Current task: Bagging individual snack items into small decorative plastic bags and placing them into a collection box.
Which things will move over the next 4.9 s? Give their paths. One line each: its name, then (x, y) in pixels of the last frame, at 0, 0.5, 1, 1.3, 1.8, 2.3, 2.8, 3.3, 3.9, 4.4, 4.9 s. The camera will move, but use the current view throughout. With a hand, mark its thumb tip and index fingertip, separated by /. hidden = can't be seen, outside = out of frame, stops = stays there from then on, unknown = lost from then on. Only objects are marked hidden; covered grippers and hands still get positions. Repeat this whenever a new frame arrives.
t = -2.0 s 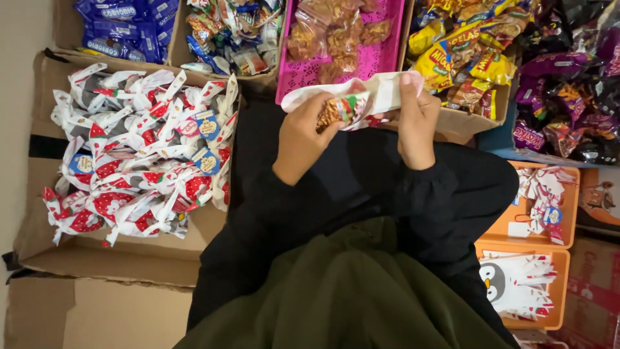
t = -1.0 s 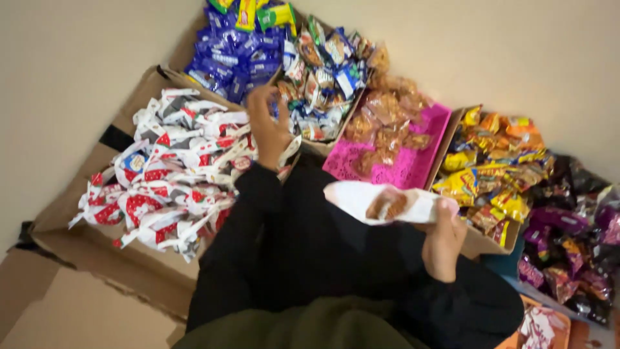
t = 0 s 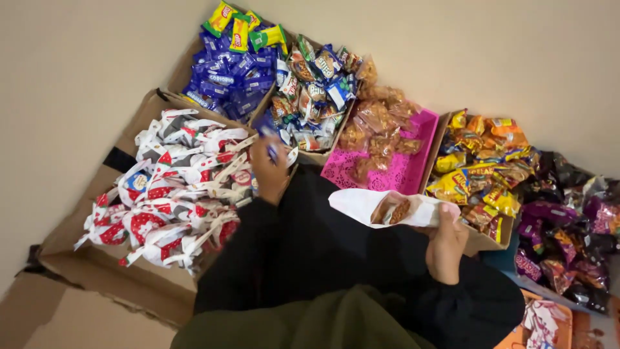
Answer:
white strawberry-print bag: (392, 209) (422, 244) (464, 310) (496, 347) outside outside outside outside outside outside outside
green-and-white nut snack packet: (391, 209) (417, 241) (446, 313) hidden hidden hidden outside hidden hidden hidden hidden
blue cookie packet: (270, 143) (385, 257) (469, 341) (481, 339) (487, 333) outside outside hidden hidden hidden hidden
left hand: (276, 144)/(276, 138) (373, 271)/(383, 239) (444, 340)/(469, 330) (460, 338)/(487, 331) (487, 342)/(498, 331) outside outside/(500, 329) outside/(531, 335) outside/(530, 335) outside/(528, 344) outside/(541, 341)
right hand: (444, 204)/(434, 207) (465, 237)/(456, 237) (517, 322)/(493, 319) outside/(520, 347) outside outside outside outside outside outside outside

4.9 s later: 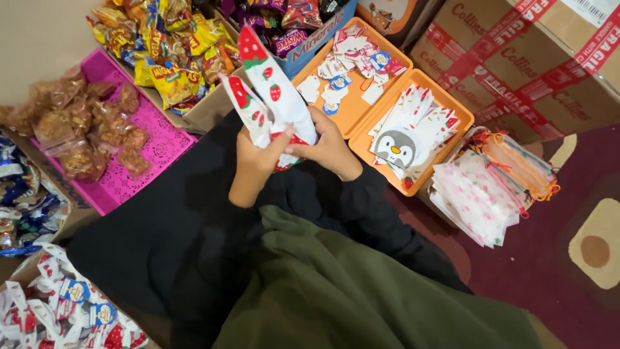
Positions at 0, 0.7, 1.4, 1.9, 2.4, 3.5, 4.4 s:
white strawberry-print bag: (284, 131) (283, 129) (277, 130) (279, 129) (281, 132) (281, 138) (283, 146)
green-and-white nut snack packet: hidden hidden (282, 106) (283, 108) (283, 112) (290, 116) (288, 138)
blue-and-white gift tag: (338, 82) (338, 82) (338, 82) (338, 82) (340, 92) (360, 46) hidden
left hand: (291, 132)/(276, 113) (279, 95)/(281, 107) (247, 94)/(268, 98) (249, 96)/(268, 101) (251, 100)/(268, 106) (257, 105)/(277, 106) (275, 124)/(290, 123)
right hand: (284, 151)/(291, 112) (292, 140)/(296, 109) (348, 111)/(350, 107) (326, 117)/(330, 111) (330, 110)/(335, 108) (373, 44)/(378, 31) (323, 71)/(333, 20)

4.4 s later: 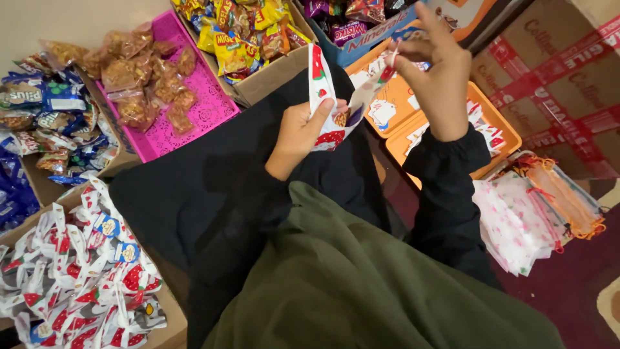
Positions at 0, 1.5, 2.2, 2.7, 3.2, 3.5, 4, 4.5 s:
white strawberry-print bag: (334, 124) (337, 132) (323, 123) (312, 134) (301, 153) (289, 160) (300, 152) (291, 134)
green-and-white nut snack packet: (341, 117) (348, 128) (331, 114) (316, 133) (297, 144) (301, 139) (309, 130) hidden
blue-and-white gift tag: hidden (330, 99) (312, 100) hidden hidden hidden (207, 134) (217, 135)
left hand: (331, 101)/(344, 104) (327, 138)/(307, 102) (306, 102)/(312, 95) (307, 112)/(306, 105) (294, 119)/(299, 123) (288, 113)/(298, 117) (266, 95)/(279, 86) (242, 98)/(250, 94)
right hand: (392, 56)/(418, 5) (385, 66)/(408, 30) (347, 118)/(357, 88) (345, 93)/(334, 90) (335, 94)/(353, 49) (310, 130)/(291, 130) (336, 114)/(318, 103) (401, 130)/(386, 124)

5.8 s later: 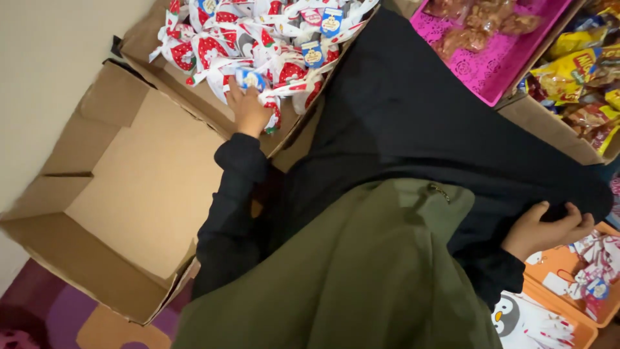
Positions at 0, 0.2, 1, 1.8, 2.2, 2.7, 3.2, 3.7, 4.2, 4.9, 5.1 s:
white penguin-print bag: (515, 318) (515, 318) (515, 318) (515, 318) (549, 339) outside outside outside outside outside (587, 49)
left hand: (274, 109)/(258, 95) (261, 93)/(247, 85) (404, 77)/(407, 68) (412, 56)/(409, 41) (440, 78)/(433, 60) (597, 236)/(616, 223) outside/(588, 225) outside outside (582, 84)/outside (555, 78)/(600, 58)
right hand: (548, 207)/(564, 208) (548, 206)/(565, 205) (541, 222)/(574, 229) (488, 310)/(493, 311) (546, 325)/(534, 321) outside outside outside outside (598, 95)/(571, 104) (557, 83)/(554, 97)

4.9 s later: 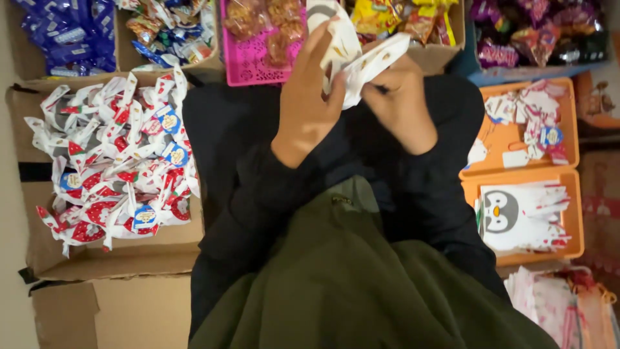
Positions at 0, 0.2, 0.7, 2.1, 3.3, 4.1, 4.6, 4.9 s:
white penguin-print bag: (344, 48) (322, 37) outside (257, 75) (299, 15) outside (307, 2) (301, 20)
clear packet of brown crackers: hidden hidden hidden hidden (366, 16) (330, 21) (314, 26) (303, 40)
left hand: (341, 70)/(334, 26) (324, 75)/(334, 43) (309, 36)/(313, 12) (242, 96)/(250, 69) (302, 49)/outside (317, 36)/outside (310, 46)/outside (298, 45)/outside
right hand: (352, 76)/(348, 88) (340, 63)/(347, 75) (303, 36)/outside (314, 57)/(312, 50) (391, 5)/outside (333, 48)/(315, 17) (350, 34)/(341, 26) (327, 34)/outside

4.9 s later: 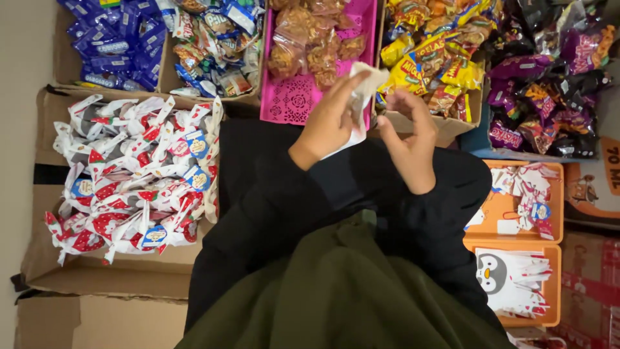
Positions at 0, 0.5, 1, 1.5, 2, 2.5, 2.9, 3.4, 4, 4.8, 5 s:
white penguin-print bag: (360, 99) (335, 120) (345, 111) (332, 103) (300, 106) (263, 106) (266, 119) (276, 106) (287, 115) (374, 219) (430, 224)
clear packet of brown crackers: (354, 109) (334, 119) (347, 113) (333, 105) hidden hidden hidden hidden hidden hidden hidden
green-and-white nut snack packet: hidden hidden hidden (237, 66) (293, 115) (251, 111) (270, 115) (277, 97) (291, 115) (381, 218) (413, 234)
blue cookie packet: hidden hidden hidden hidden hidden hidden hidden hidden (189, 90) (357, 209) (403, 224)
left hand: (347, 112)/(368, 73) (307, 93)/(316, 88) (234, 55)/(198, 51) (239, 81)/(230, 88) (299, 126)/(279, 96) (264, 123)/(246, 102) (154, 62)/(139, 54) (159, 81)/(164, 81) (181, 106)/(177, 97) (339, 216)/(338, 202) (387, 228)/(387, 212)
right hand: (382, 116)/(396, 90) (378, 99)/(373, 117) (379, 92)/(379, 113) (361, 82)/(359, 100) (321, 84)/(315, 100) (294, 87)/(288, 93) (296, 85)/(291, 88) (300, 73)/(295, 79) (319, 84)/(314, 88) (435, 187)/(421, 192) (483, 210)/(464, 211)

